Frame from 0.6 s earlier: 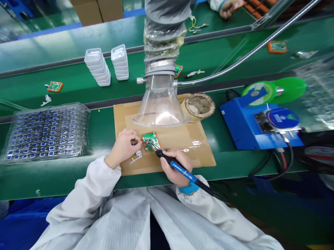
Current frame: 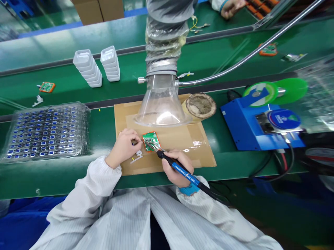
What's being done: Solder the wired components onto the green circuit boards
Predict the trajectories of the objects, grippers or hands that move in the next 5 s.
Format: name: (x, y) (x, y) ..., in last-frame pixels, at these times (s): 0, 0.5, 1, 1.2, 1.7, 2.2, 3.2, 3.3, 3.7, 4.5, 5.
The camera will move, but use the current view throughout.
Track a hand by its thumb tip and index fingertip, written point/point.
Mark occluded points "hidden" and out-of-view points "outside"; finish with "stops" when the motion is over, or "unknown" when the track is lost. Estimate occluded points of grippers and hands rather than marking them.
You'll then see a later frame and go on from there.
blue and black soldering iron: (178, 167) (188, 162) (220, 143) (221, 145) (220, 148) (219, 148) (177, 160) (168, 162) (162, 160) stops
green circuit board with orange rim: (151, 142) (151, 141) (149, 146) (135, 144) (26, 87) stops
green circuit board with orange rim: (250, 58) (250, 58) (250, 58) (250, 58) (250, 58) (207, 98) (145, 156) (142, 161) (142, 158) (143, 157) (151, 158)
left hand: (140, 142)/(140, 146) (140, 142)/(139, 146) (135, 143)/(130, 145) (124, 133)/(119, 133) unknown
right hand: (163, 159)/(164, 156) (171, 155)/(171, 152) (207, 133)/(212, 126) (207, 134)/(212, 127) (203, 136)/(208, 131) (202, 138)/(206, 133) (161, 155)/(161, 145) (156, 157)/(155, 144) (152, 157)/(151, 144) stops

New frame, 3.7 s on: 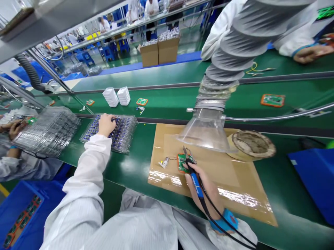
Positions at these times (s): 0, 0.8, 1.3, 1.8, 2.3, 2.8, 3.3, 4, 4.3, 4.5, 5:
blue and black soldering iron: (196, 182) (197, 183) (198, 182) (210, 185) (209, 182) (200, 184) (213, 186) (209, 183) (212, 182) (209, 181) (228, 196)
green circuit board with orange rim: (184, 162) (184, 162) (188, 163) (192, 161) (193, 160) (193, 159) (190, 159) (194, 155) (194, 156) (193, 156) (190, 159)
small blue component: hidden (123, 124) hidden hidden hidden hidden hidden (171, 163) (171, 164) (170, 164) hidden
left hand: (115, 122)/(116, 120) (124, 122)/(122, 122) (171, 154)/(166, 155) (190, 172)/(180, 171) (190, 174)/(183, 174) (181, 167)/(178, 170) (175, 157)/(174, 164) (184, 167)/(181, 171) (185, 167)/(182, 171) (183, 165)/(180, 168) (174, 159)/(173, 164)
right hand: (185, 175)/(187, 164) (185, 175)/(188, 164) (187, 173)/(189, 163) (189, 174)/(197, 165) (188, 170)/(195, 165) (187, 171)/(190, 165) (195, 173)/(200, 167) (187, 168)/(193, 163) (189, 167)/(196, 163) (187, 167)/(194, 162) (208, 181)/(208, 178)

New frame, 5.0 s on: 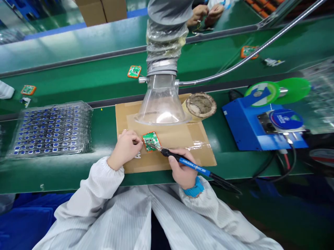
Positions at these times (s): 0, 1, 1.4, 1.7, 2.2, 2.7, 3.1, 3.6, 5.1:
blue and black soldering iron: (187, 162) (181, 163) (183, 165) (181, 165) (198, 149) (195, 151) (194, 151) (194, 152) (194, 145)
green circuit board with orange rim: (151, 141) (151, 140) (151, 140) (151, 140) (152, 141) (140, 135) (79, 62) stops
green circuit board with orange rim: (134, 71) (134, 71) (134, 71) (134, 71) (134, 71) (134, 71) (134, 71) (96, 80) (159, 138)
left hand: (140, 142)/(140, 148) (141, 143)/(140, 148) (141, 143)/(140, 148) (141, 143)/(140, 148) (141, 146)/(140, 148) (126, 131)/(119, 131) (109, 88)/(107, 84) (102, 89)/(99, 86) (114, 137)/(114, 140)
right hand: (170, 155)/(171, 152) (164, 155)/(165, 154) (164, 156)/(165, 154) (164, 157)/(165, 155) (183, 141)/(184, 137) (179, 142)/(180, 137) (179, 142)/(179, 138) (178, 142)/(178, 137) (178, 138)/(176, 133)

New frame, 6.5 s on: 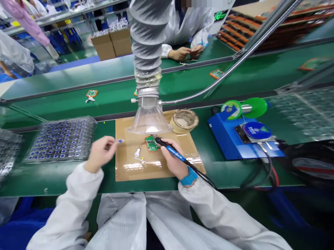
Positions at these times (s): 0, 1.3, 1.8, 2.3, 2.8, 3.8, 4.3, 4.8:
blue and black soldering iron: (175, 152) (169, 153) (185, 156) (178, 157) (178, 157) (206, 156) (197, 159) (196, 158)
green circuit board with orange rim: (152, 143) (151, 134) (150, 137) (151, 134) (150, 134) (148, 138) (74, 101) (74, 101)
green circuit board with orange rim: (172, 79) (172, 79) (172, 79) (172, 79) (172, 79) (172, 79) (172, 79) (87, 92)
small blue component: (120, 141) (138, 147) hidden hidden hidden hidden hidden hidden
left hand: (114, 142)/(113, 142) (147, 145)/(147, 148) (145, 143)/(146, 148) (144, 144)/(144, 149) (144, 144)/(144, 149) (140, 147)/(138, 149) (105, 103)/(102, 105) (96, 105)/(95, 105)
right hand: (162, 146)/(161, 141) (156, 147)/(158, 141) (169, 150)/(168, 149) (164, 152)/(164, 149) (164, 153)/(164, 149) (189, 147)/(193, 140) (180, 151)/(183, 144) (180, 150)/(183, 143)

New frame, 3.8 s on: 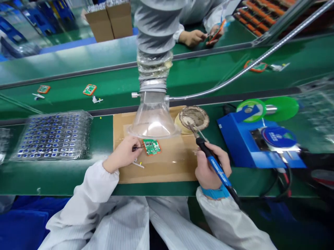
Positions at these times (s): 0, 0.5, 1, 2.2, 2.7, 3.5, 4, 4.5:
blue and black soldering iron: (216, 165) (205, 167) (204, 166) (168, 159) (170, 163) (169, 160) (169, 159) (171, 168)
green circuit board with orange rim: (151, 147) (52, 101) stops
green circuit board with orange rim: (90, 90) (90, 90) (81, 92) (148, 152) (144, 156) (149, 152) stops
left hand: (140, 148)/(137, 150) (100, 96)/(97, 98) (90, 98)/(89, 98) (131, 144)/(136, 139) (56, 134)/(62, 129) (57, 127)/(57, 127) (86, 129)/(84, 130) (152, 161)/(150, 164)
right hand: (196, 151)/(202, 145) (185, 156)/(190, 149) (185, 154)/(189, 148) (159, 153)/(160, 143) (157, 156)/(160, 145) (159, 154)/(159, 144) (159, 154)/(159, 144) (152, 160)/(157, 151)

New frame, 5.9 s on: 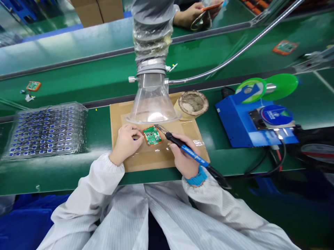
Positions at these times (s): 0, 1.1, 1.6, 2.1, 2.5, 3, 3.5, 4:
blue and black soldering iron: (190, 152) (184, 154) (184, 155) (183, 154) (186, 155) (187, 156) (202, 156) (216, 157)
green circuit board with orange rim: (152, 135) (152, 135) (152, 135) (152, 136) (152, 136) (152, 136) (128, 126) (77, 79)
left hand: (141, 136)/(142, 140) (142, 137)/(143, 140) (142, 137)/(142, 141) (142, 137)/(142, 140) (142, 137)/(143, 140) (141, 138)/(141, 141) (121, 122)/(116, 125) (93, 85)/(94, 82)
right hand: (170, 143)/(171, 137) (165, 148)/(166, 145) (165, 148)/(166, 145) (164, 148)/(165, 145) (167, 148)/(168, 145) (168, 148)/(169, 146) unknown

